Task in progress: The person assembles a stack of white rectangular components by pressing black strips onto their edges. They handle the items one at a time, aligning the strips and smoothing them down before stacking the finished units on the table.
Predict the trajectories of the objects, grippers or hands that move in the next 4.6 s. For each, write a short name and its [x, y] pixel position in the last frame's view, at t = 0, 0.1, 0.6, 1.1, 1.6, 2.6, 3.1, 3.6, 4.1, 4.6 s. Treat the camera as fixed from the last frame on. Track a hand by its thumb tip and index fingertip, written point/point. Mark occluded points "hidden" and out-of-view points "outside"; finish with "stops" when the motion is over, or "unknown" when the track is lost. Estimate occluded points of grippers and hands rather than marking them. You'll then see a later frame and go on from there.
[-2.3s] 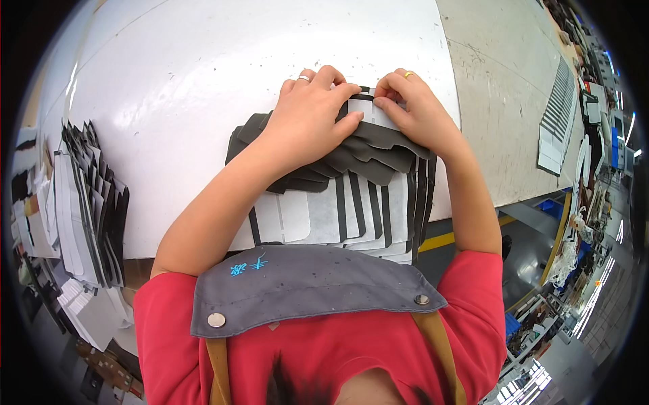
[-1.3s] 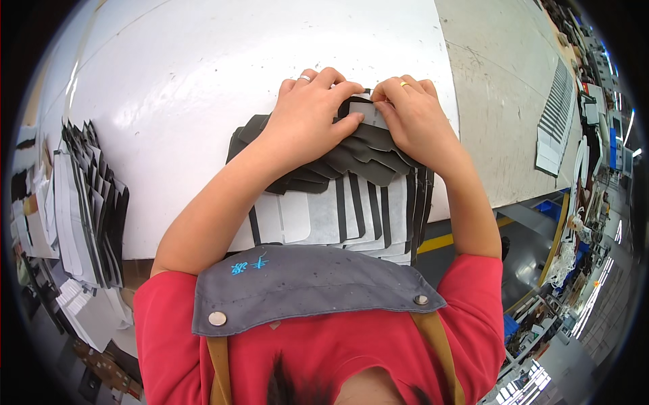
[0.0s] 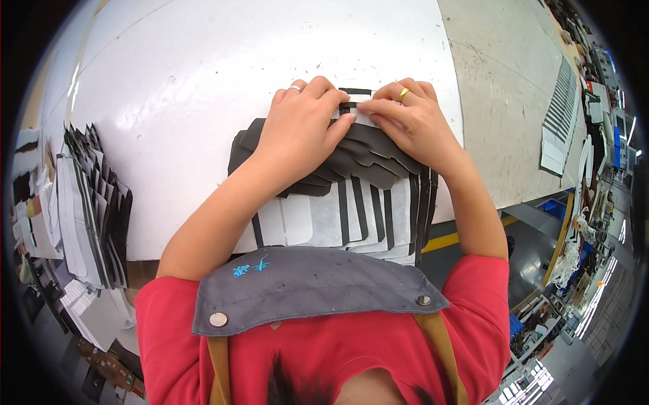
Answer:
left hand: [347, 115]/[341, 103] [345, 117]/[340, 104] [338, 125]/[338, 112] [346, 118]/[348, 105] [362, 108]/[362, 92] [342, 105]/[343, 92] [337, 112]/[339, 100] [334, 113]/[333, 107] [381, 119]/[374, 118] [357, 112]/[355, 89]
right hand: [375, 115]/[365, 109] [376, 115]/[364, 107] [378, 113]/[362, 106] [393, 109]/[396, 107] [382, 101]/[378, 90] [377, 111]/[363, 102] [373, 110]/[355, 99] [371, 110]/[355, 105] [403, 132]/[406, 127] [389, 106]/[381, 96]

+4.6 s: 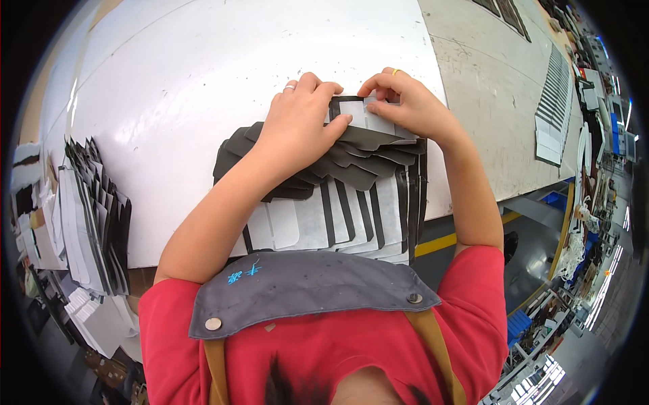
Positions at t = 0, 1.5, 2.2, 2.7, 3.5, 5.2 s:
left hand: [340, 114]/[338, 92] [332, 122]/[329, 111] [341, 114]/[339, 100] [348, 119]/[348, 105] [334, 120]/[336, 111] [357, 134]/[351, 131]
right hand: [373, 106]/[365, 97] [368, 114]/[351, 102] [382, 106]/[384, 102] [371, 110]/[367, 97] [370, 123]/[358, 120] [397, 111]/[397, 106]

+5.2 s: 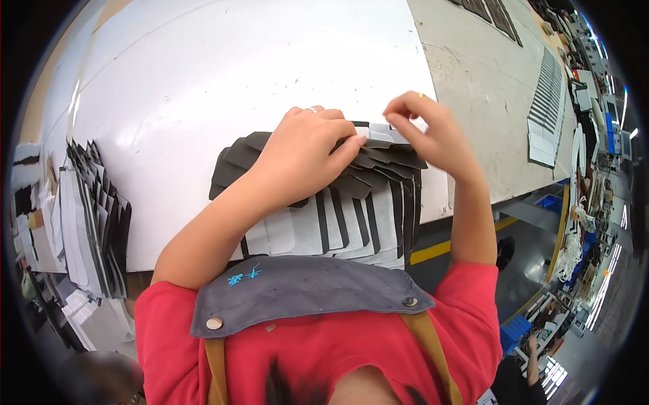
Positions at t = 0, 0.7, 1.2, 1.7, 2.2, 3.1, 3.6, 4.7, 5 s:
stack of dark panels with white backing and folded edges: [324, 194] [329, 198] [326, 198] [331, 192] [329, 188] [338, 197] [332, 199] [124, 189] [32, 223]
left hand: [353, 141]/[347, 139] [346, 140]/[348, 125] [343, 139]/[344, 126] [338, 145]/[339, 132] [341, 147]/[333, 139] [365, 150]/[370, 143] [290, 264]/[287, 262] [175, 159]/[130, 62] unknown
right hand: [391, 119]/[391, 114] [379, 135]/[367, 127] [389, 141]/[366, 133] [385, 147]/[358, 133] [384, 144]/[357, 132] [402, 153]/[403, 152] [436, 115]/[396, 124] [151, 109]/[157, 47] unknown

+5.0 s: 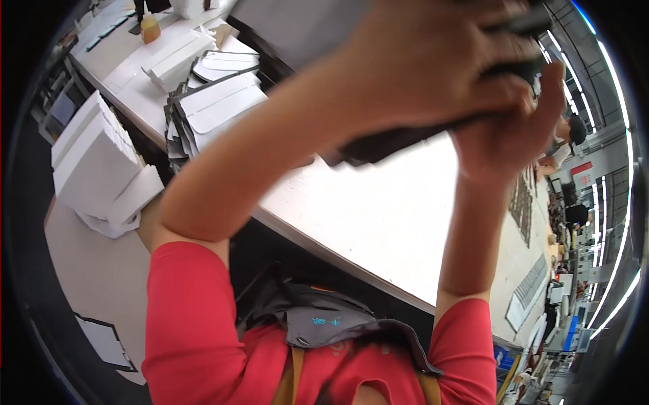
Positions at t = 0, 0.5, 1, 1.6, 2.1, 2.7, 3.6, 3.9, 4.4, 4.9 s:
stack of dark panels with white backing and folded edges: [375, 66] [244, 76] [264, 99] stops
fanned stack of white black-edged panels: [527, 287] [527, 287] [527, 287] [527, 287] [527, 287] [510, 296] [512, 297] [517, 297] [525, 303] [516, 261]
left hand: [507, 89]/[507, 38] [288, 131]/[294, 112] [339, 266]/[370, 263] [343, 260]/[355, 257] [502, 243]/[511, 241] [521, 270]/[523, 262] [531, 265]/[523, 264] [535, 279]/[524, 275] [544, 290]/[538, 279] [534, 249]/[525, 235]
right hand: [556, 82]/[510, 34] [409, 133]/[393, 121] [442, 284]/[449, 278] [404, 291]/[407, 277] [502, 288]/[500, 284] [521, 280]/[524, 280] [523, 280]/[526, 280] [528, 279]/[530, 279] [540, 288]/[538, 281] [527, 246]/[529, 234]

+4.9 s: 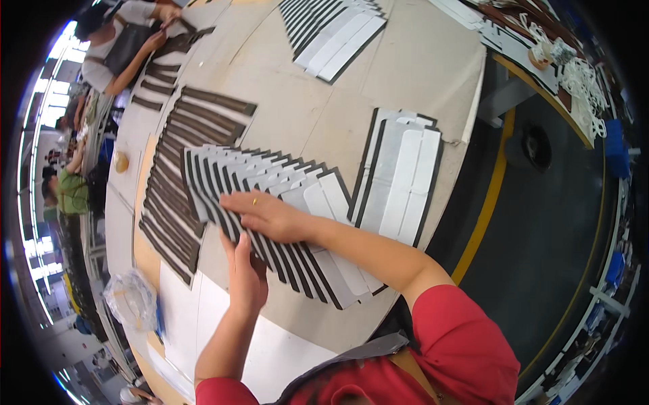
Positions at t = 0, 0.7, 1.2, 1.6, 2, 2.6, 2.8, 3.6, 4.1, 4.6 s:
fanned stack of white black-edged panels: [279, 218] [267, 320] [271, 334] [276, 334] [276, 334] [276, 334] [276, 334] [278, 361] [281, 366] [281, 360]
small bunch of white black-edged panels: [398, 180] [398, 180] [398, 180] [408, 154] [419, 154] [441, 248] [383, 351] [281, 387] outside [290, 389]
left hand: [241, 233]/[229, 215] [262, 359]/[260, 345] [291, 346]/[299, 343] [353, 203]/[353, 188] [368, 218]/[373, 199] [359, 227]/[361, 215] [345, 320]/[345, 317] [296, 366]/[287, 355] [286, 372]/[279, 361] [275, 356]/[268, 350]
right hand: [243, 221]/[223, 203] [267, 353]/[253, 350] [354, 154]/[368, 129] [366, 142]/[387, 116] [402, 131]/[403, 127] [468, 240]/[463, 233] [410, 329]/[405, 323] [312, 368]/[299, 368] [295, 403]/outside [325, 365]/[312, 363]

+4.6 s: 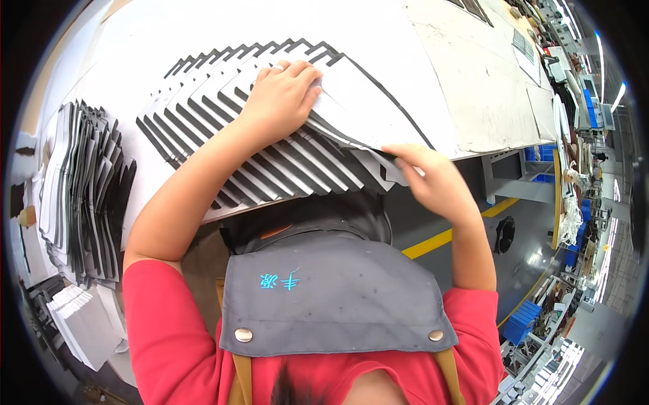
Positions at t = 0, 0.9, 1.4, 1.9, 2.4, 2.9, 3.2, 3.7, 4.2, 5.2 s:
small bunch of white black-edged panels: [365, 111] [365, 115] [355, 107] [367, 110] [362, 99] [366, 100] [365, 100] [367, 103] [362, 94] [360, 104]
left hand: [314, 90]/[317, 76] [316, 74]/[328, 54] [316, 80]/[322, 49] [323, 90]/[328, 74] [322, 82]/[329, 71] [317, 91]/[338, 72] [316, 92]/[339, 72] [316, 92]/[339, 71] [311, 80]/[314, 62] [305, 88]/[323, 71]
right hand: [403, 161]/[387, 140] [421, 188]/[400, 160] [412, 184]/[399, 162] [365, 64]/[351, 53] [352, 75]/[342, 68] [359, 81]/[353, 71] [359, 81]/[350, 66] [361, 81]/[350, 70] [339, 58]/[331, 49] [354, 75]/[337, 70]

